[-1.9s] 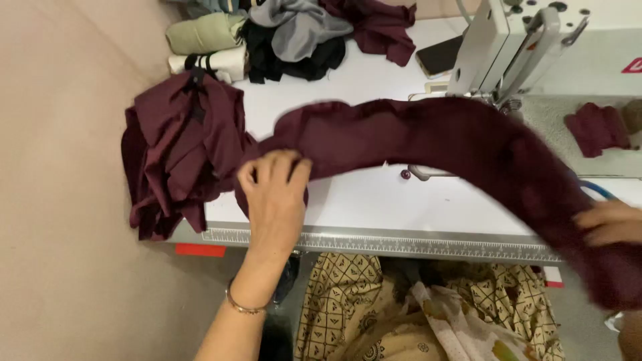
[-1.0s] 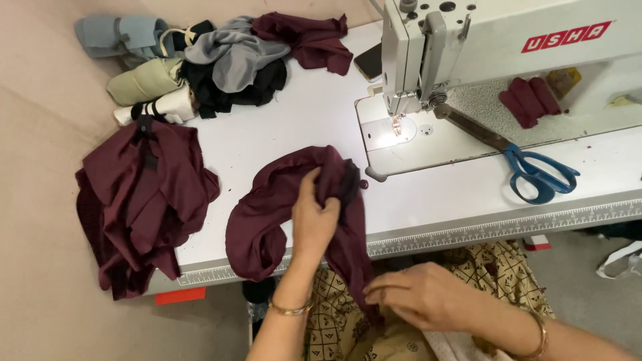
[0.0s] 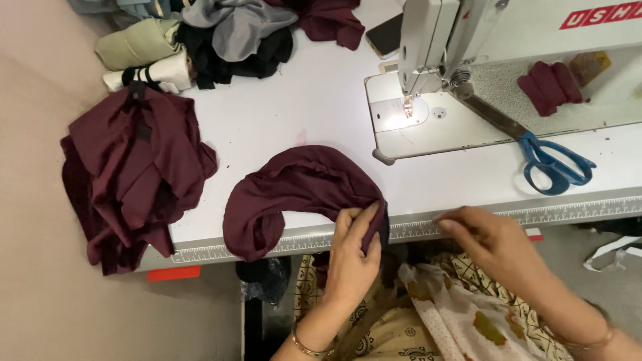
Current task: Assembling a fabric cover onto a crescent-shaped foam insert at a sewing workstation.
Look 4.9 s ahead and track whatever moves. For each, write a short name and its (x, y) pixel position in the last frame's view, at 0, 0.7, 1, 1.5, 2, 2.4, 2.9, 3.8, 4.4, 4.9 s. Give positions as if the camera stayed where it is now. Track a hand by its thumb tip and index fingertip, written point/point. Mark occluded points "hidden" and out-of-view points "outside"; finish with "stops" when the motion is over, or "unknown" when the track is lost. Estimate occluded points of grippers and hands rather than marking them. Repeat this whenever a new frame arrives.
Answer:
maroon crescent-shaped fabric cover with black zipper: (304, 193) (298, 203) (299, 198) (298, 202) (301, 200) (309, 198) (318, 197) (312, 200) (314, 205) (325, 208)
left hand: (378, 237)/(375, 204) (330, 232)/(328, 215) (345, 241)/(334, 222) (354, 244)/(352, 233) (357, 235)/(355, 216) (371, 223)/(370, 206) (380, 228)/(378, 211) (390, 217)/(385, 213) (398, 235)/(392, 223) (384, 230)/(386, 211)
right hand: (445, 228)/(443, 222) (369, 234)/(366, 218) (366, 242)/(367, 223) (366, 244)/(368, 225) (373, 237)/(374, 220) (388, 231)/(386, 212) (391, 223)/(386, 216) (394, 229)/(389, 223) (400, 239)/(392, 231) (397, 229)/(397, 219)

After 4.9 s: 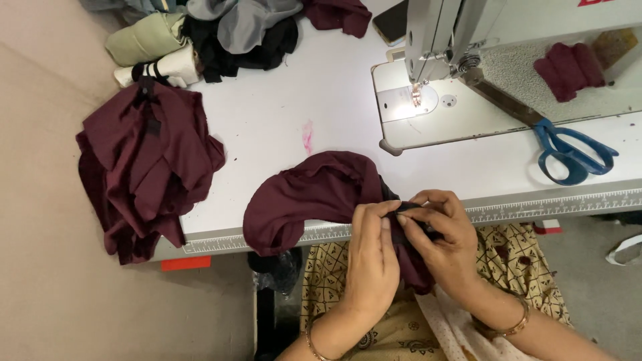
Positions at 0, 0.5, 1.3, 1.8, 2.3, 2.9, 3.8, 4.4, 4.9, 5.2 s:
maroon crescent-shaped fabric cover with black zipper: (331, 201) (328, 193) (346, 203) (350, 203) (349, 209) (400, 240) (401, 271) (407, 272) (398, 257) (403, 263)
left hand: (390, 223)/(393, 203) (402, 226)/(402, 205) (426, 237)/(415, 217) (411, 227)/(405, 217) (414, 238)/(410, 231) (388, 194)/(392, 169) (393, 264)/(382, 242) (400, 250)/(395, 242) (421, 275)/(420, 262) (449, 296)/(447, 282)
right hand: (406, 222)/(406, 211) (414, 228)/(412, 217) (420, 223)/(428, 226) (424, 224)/(425, 222) (421, 222)/(426, 217) (442, 244)/(454, 241) (407, 262)/(405, 251) (409, 259)/(408, 250) (418, 265)/(421, 264) (430, 252)/(414, 245)

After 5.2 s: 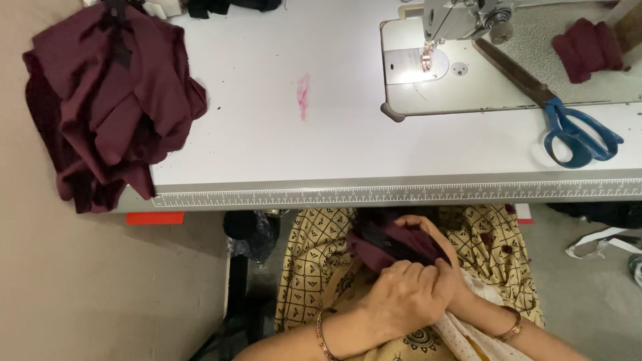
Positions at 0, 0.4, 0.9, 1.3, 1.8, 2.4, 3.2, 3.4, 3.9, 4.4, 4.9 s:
maroon crescent-shaped fabric cover with black zipper: (393, 244) (402, 234) (416, 240) (413, 233) (412, 242) (416, 250) (400, 230) (384, 228) (382, 219) (391, 242) (390, 246)
left hand: (439, 279)/(439, 265) (439, 272)/(421, 253) (385, 238)/(395, 217) (430, 252)/(427, 238) (440, 260)/(441, 255) (454, 275)/(458, 262) (452, 295)/(446, 267) (416, 284)/(422, 265) (390, 259)/(382, 236) (337, 227)/(347, 219) (367, 242)/(368, 232)
right hand: (420, 234)/(404, 227) (417, 240)/(416, 216) (406, 235)/(404, 221) (423, 240)/(424, 219) (433, 253)/(428, 244) (432, 248)/(428, 244) (406, 229)/(399, 210) (393, 224)/(382, 196) (388, 225)/(386, 194) (383, 224)/(391, 217) (392, 227)/(393, 221)

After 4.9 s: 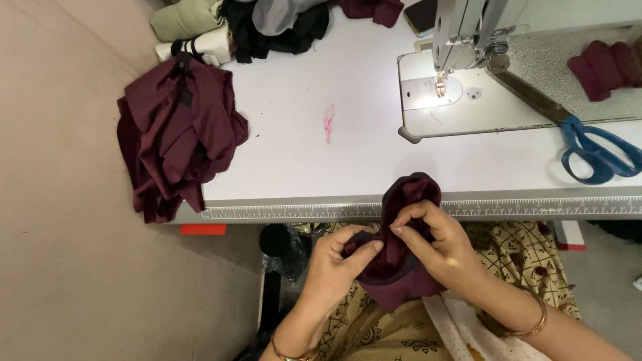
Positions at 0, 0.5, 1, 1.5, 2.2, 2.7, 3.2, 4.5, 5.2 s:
maroon crescent-shaped fabric cover with black zipper: (399, 249) (402, 256) (406, 260) (410, 255) (387, 255) (379, 254) (376, 252) (377, 259) (381, 274)
left hand: (378, 245)/(380, 237) (373, 247)/(379, 243) (369, 232)/(379, 229) (382, 257)/(378, 253) (397, 271)/(392, 289) (392, 269)/(388, 281) (387, 277)/(394, 268) (374, 274)/(363, 263) (347, 281)/(355, 256)
right hand: (400, 232)/(400, 225) (402, 254)/(403, 232) (406, 248)/(406, 227) (413, 254)/(418, 239) (402, 258)/(402, 257) (398, 256)/(397, 258) (396, 254)/(388, 253) (389, 275)/(393, 254) (388, 251)/(380, 223)

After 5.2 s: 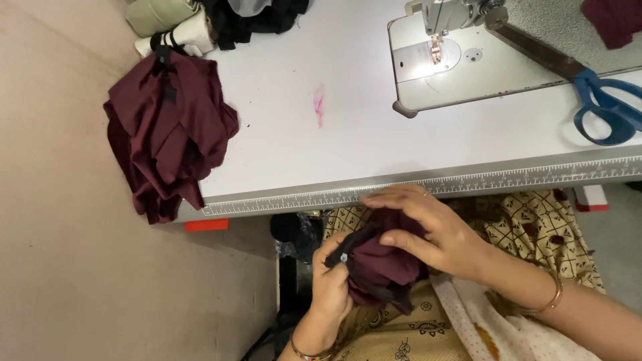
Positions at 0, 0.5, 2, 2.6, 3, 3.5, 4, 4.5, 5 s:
left hand: (350, 266)/(356, 240) (365, 268)/(352, 222) (386, 258)/(368, 235) (360, 244)/(366, 240) (358, 245)/(365, 245) (355, 244)/(366, 247) (360, 253)/(364, 240) stops
right hand: (384, 238)/(374, 209) (394, 228)/(392, 221) (399, 230)/(395, 229) (403, 224)/(399, 223) (395, 240)/(391, 232) (401, 229)/(393, 232) (397, 229)/(391, 228) (393, 248)/(386, 233) (399, 229)/(387, 233)

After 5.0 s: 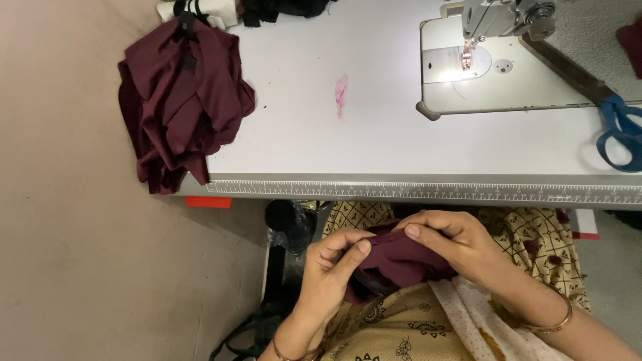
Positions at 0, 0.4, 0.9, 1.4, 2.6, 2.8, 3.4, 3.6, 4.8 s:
maroon crescent-shaped fabric cover with black zipper: (396, 259) (398, 258) (406, 251) (397, 242) (399, 259) (394, 256) (406, 252) (408, 252) (394, 248)
left hand: (367, 246)/(374, 241) (369, 248)/(376, 240) (392, 277)/(394, 251) (385, 250)/(378, 243) (388, 225)/(386, 235) (372, 219)/(375, 227) (398, 252)/(395, 241) (399, 250)/(394, 240) (383, 244)/(390, 232)
right hand: (412, 229)/(398, 233) (414, 227)/(398, 233) (433, 230)/(423, 235) (420, 236)/(427, 219) (402, 224)/(411, 207) (397, 242)/(403, 208) (415, 215)/(406, 210) (414, 213)/(409, 211) (408, 243)/(407, 225)

